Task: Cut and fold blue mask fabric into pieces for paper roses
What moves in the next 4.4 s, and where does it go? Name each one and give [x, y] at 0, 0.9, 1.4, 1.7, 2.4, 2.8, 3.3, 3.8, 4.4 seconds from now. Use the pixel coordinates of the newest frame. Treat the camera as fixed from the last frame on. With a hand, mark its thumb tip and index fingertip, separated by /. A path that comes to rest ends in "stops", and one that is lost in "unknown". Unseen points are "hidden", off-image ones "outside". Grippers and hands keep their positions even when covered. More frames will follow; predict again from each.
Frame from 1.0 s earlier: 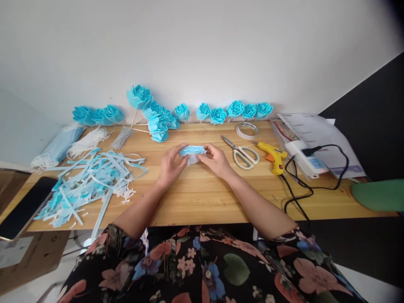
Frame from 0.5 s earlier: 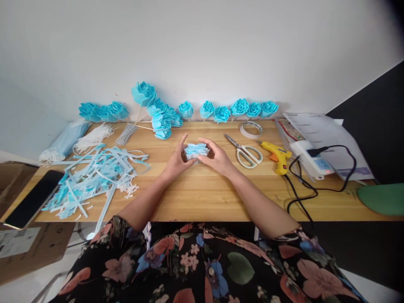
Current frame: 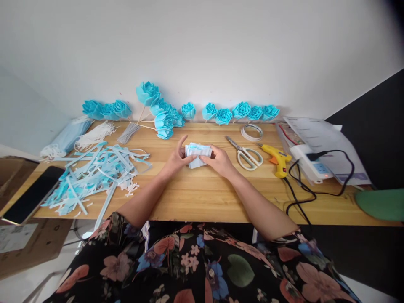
left hand: [198, 156]/[186, 134] [199, 160]/[196, 160] [201, 161]/[196, 162] [201, 160]/[196, 160] [201, 159]/[197, 159] [201, 162]/[198, 162] [200, 159]/[198, 158] [198, 152]/[196, 152] [197, 152]/[200, 154]
right hand: [200, 157]/[198, 149] [202, 153]/[199, 153] [202, 152]/[199, 155] [200, 154]/[197, 157] [205, 151]/[201, 155] [205, 152]/[204, 158] [204, 151]/[205, 153] [225, 137]/[224, 137] [203, 152]/[202, 153]

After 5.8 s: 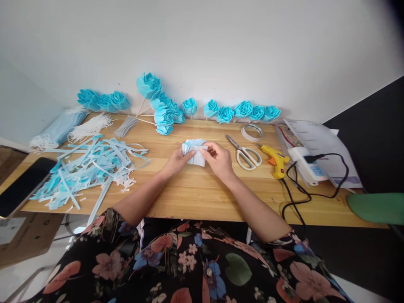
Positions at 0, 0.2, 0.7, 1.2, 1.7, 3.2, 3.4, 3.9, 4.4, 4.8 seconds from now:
right hand: [201, 150]/[201, 147] [196, 156]/[203, 133] [199, 156]/[198, 141] [199, 156]/[201, 135] [199, 156]/[201, 134] [204, 160]/[197, 150] [201, 155]/[197, 155] [201, 151]/[208, 158] [208, 144]/[205, 148] [201, 150]/[206, 149]

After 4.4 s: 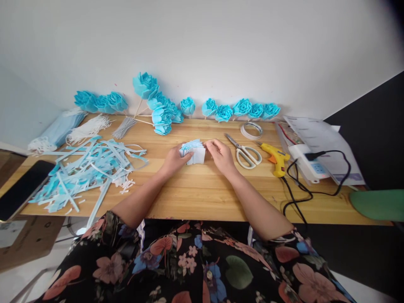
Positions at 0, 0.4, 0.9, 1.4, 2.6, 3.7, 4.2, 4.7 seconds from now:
stack of blue mask fabric pieces: [193, 151] [192, 151] [192, 152] [192, 152] [192, 151] [194, 153] [197, 152] [204, 151]
right hand: [206, 143]/[204, 148] [199, 150]/[204, 149] [201, 152]/[202, 153] [197, 154]/[200, 155] [198, 156]/[200, 135] [196, 158]/[196, 152] [206, 154]/[199, 150] [206, 152]/[203, 148]

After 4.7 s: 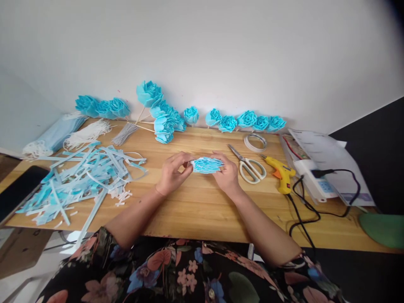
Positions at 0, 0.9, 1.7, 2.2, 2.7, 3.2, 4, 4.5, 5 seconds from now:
stack of blue mask fabric pieces: [206, 165] [206, 169] [201, 165] [198, 165] [201, 160] [198, 162] [198, 165] [191, 157] [200, 163]
left hand: [192, 163]/[196, 162] [196, 167]/[200, 150] [199, 162]/[199, 161] [203, 168]/[198, 162] [192, 157]/[202, 159] [203, 168]/[201, 156] [197, 163]/[200, 163] [189, 155]/[191, 157] [198, 163]/[200, 166]
right hand: [208, 165]/[205, 161] [202, 172]/[205, 168] [198, 170]/[199, 160] [203, 166]/[212, 143] [207, 164]/[205, 165] [208, 159]/[200, 162] [200, 165]/[204, 166] [216, 156]/[220, 160] [204, 164]/[205, 166]

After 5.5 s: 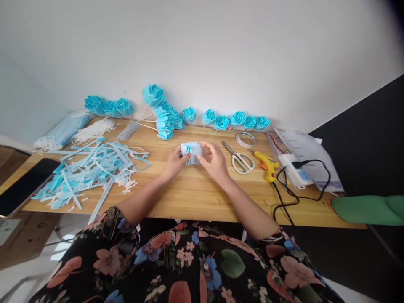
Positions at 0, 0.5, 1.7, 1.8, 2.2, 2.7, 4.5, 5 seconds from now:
stack of blue mask fabric pieces: [191, 151] [195, 153] [197, 153] [197, 153] [197, 154] [200, 157] [198, 180] [198, 180]
left hand: [193, 153]/[191, 149] [199, 162]/[192, 143] [196, 162]/[191, 140] [197, 162]/[191, 140] [195, 162]/[192, 141] [198, 161]/[195, 144] [198, 168]/[200, 168] [198, 168]/[201, 168]

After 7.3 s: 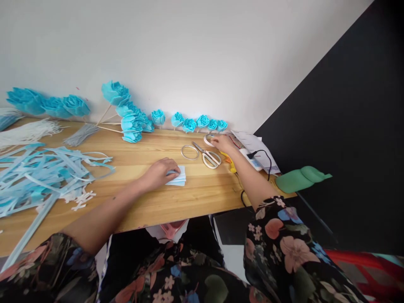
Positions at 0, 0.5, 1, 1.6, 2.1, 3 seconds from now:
thin white tape roll: [190, 151] [190, 151] [189, 151] [210, 138] stops
thin white tape roll: [211, 139] [189, 141] [174, 149] [174, 149] [175, 147] [167, 142]
left hand: [178, 173]/[179, 174] [178, 173]/[179, 174] [178, 173]/[180, 174] [178, 172]/[179, 174] [177, 175]/[180, 175] [164, 148]/[168, 145]
right hand: [211, 139]/[211, 142] [191, 144]/[190, 148] [190, 157]/[193, 157] [214, 141]/[214, 144] [182, 146]/[182, 144] [179, 137]/[178, 135]

